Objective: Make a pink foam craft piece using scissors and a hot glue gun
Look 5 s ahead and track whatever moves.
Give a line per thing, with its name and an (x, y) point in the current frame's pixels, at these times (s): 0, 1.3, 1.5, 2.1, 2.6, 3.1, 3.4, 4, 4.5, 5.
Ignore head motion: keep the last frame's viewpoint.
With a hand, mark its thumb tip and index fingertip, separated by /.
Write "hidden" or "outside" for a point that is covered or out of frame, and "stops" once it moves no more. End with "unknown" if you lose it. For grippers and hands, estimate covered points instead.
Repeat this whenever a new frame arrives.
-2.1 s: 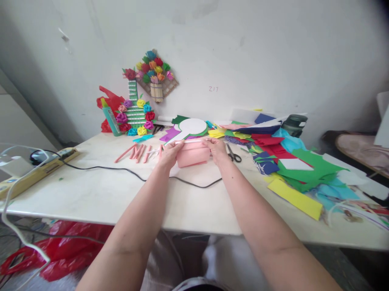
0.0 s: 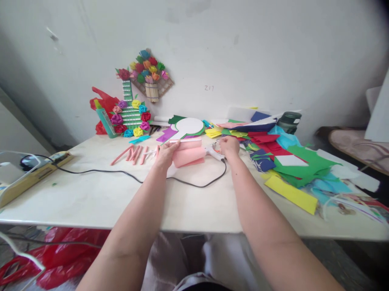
white hot glue gun: (213, 151) (215, 136) (214, 137) (212, 139) (211, 140) (211, 140) (211, 140) (212, 139) stops
right hand: (219, 140)/(218, 142) (209, 141)/(210, 143) (206, 142)/(207, 145) (202, 143)/(205, 148) (202, 145)/(206, 148) (202, 145)/(207, 149) (202, 145)/(208, 148) (203, 144)/(209, 148) stops

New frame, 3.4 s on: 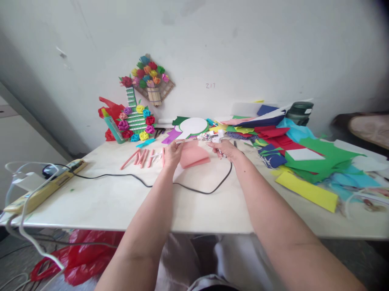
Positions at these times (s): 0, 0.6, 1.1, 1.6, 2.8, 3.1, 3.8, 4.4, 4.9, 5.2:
white hot glue gun: (215, 138) (216, 138) (218, 137) (219, 137) (213, 138) (210, 138) (208, 139) (207, 139) stops
right hand: (207, 144)/(212, 147) (207, 143)/(214, 147) (209, 143)/(216, 147) (210, 142)/(217, 146) (204, 144)/(212, 147) (202, 145)/(208, 148) (200, 146)/(208, 149) (199, 147)/(206, 149) stops

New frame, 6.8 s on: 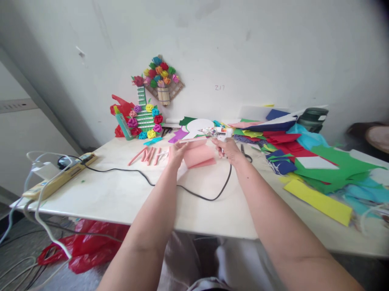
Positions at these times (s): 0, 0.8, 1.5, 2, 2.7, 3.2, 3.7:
white hot glue gun: (221, 136) (227, 141) (227, 142) (229, 144) (227, 145) stops
right hand: (210, 140)/(217, 145) (219, 145)/(220, 147) (220, 148)/(220, 151) (223, 151)/(223, 155) (221, 149)/(220, 154) stops

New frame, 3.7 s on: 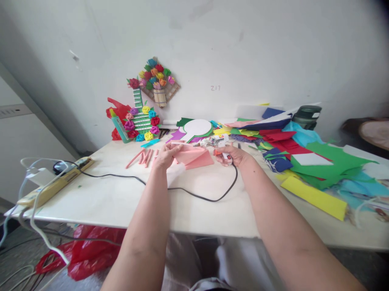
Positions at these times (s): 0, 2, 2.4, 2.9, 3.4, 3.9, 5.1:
white hot glue gun: (222, 145) (220, 137) (218, 149) (216, 150) hidden hidden hidden
left hand: (182, 147)/(184, 145) (186, 148)/(187, 145) (186, 148)/(187, 145) (185, 147)/(186, 144) (189, 147)/(189, 146) (189, 148)/(189, 146) (193, 150)/(194, 146)
right hand: (216, 150)/(215, 155) (218, 145)/(217, 145) (222, 156)/(223, 152) (216, 143)/(213, 141) (203, 148)/(202, 143) stops

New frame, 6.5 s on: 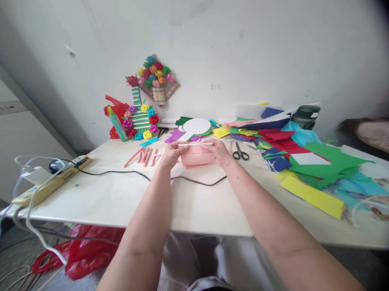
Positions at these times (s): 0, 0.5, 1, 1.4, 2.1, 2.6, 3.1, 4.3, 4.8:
right hand: (202, 145)/(203, 144) (201, 151)/(198, 142) (204, 144)/(203, 135) (215, 132)/(200, 143) (211, 133)/(193, 146) (212, 133)/(194, 143) (213, 132)/(200, 140) (207, 141)/(204, 141) (206, 141)/(205, 144)

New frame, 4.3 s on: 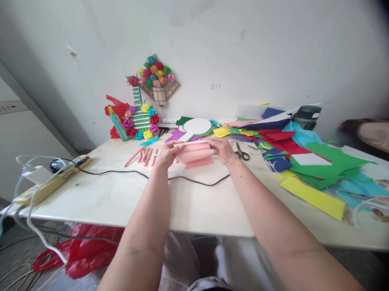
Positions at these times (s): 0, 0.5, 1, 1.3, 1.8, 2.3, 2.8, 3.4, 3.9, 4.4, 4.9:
left hand: (183, 147)/(183, 144) (185, 149)/(185, 146) (185, 148)/(185, 147) (186, 150)/(185, 148) (184, 148)/(183, 147) (186, 148)/(187, 145) (185, 147)/(185, 146) (188, 149)/(188, 147) (192, 152)/(191, 149) stops

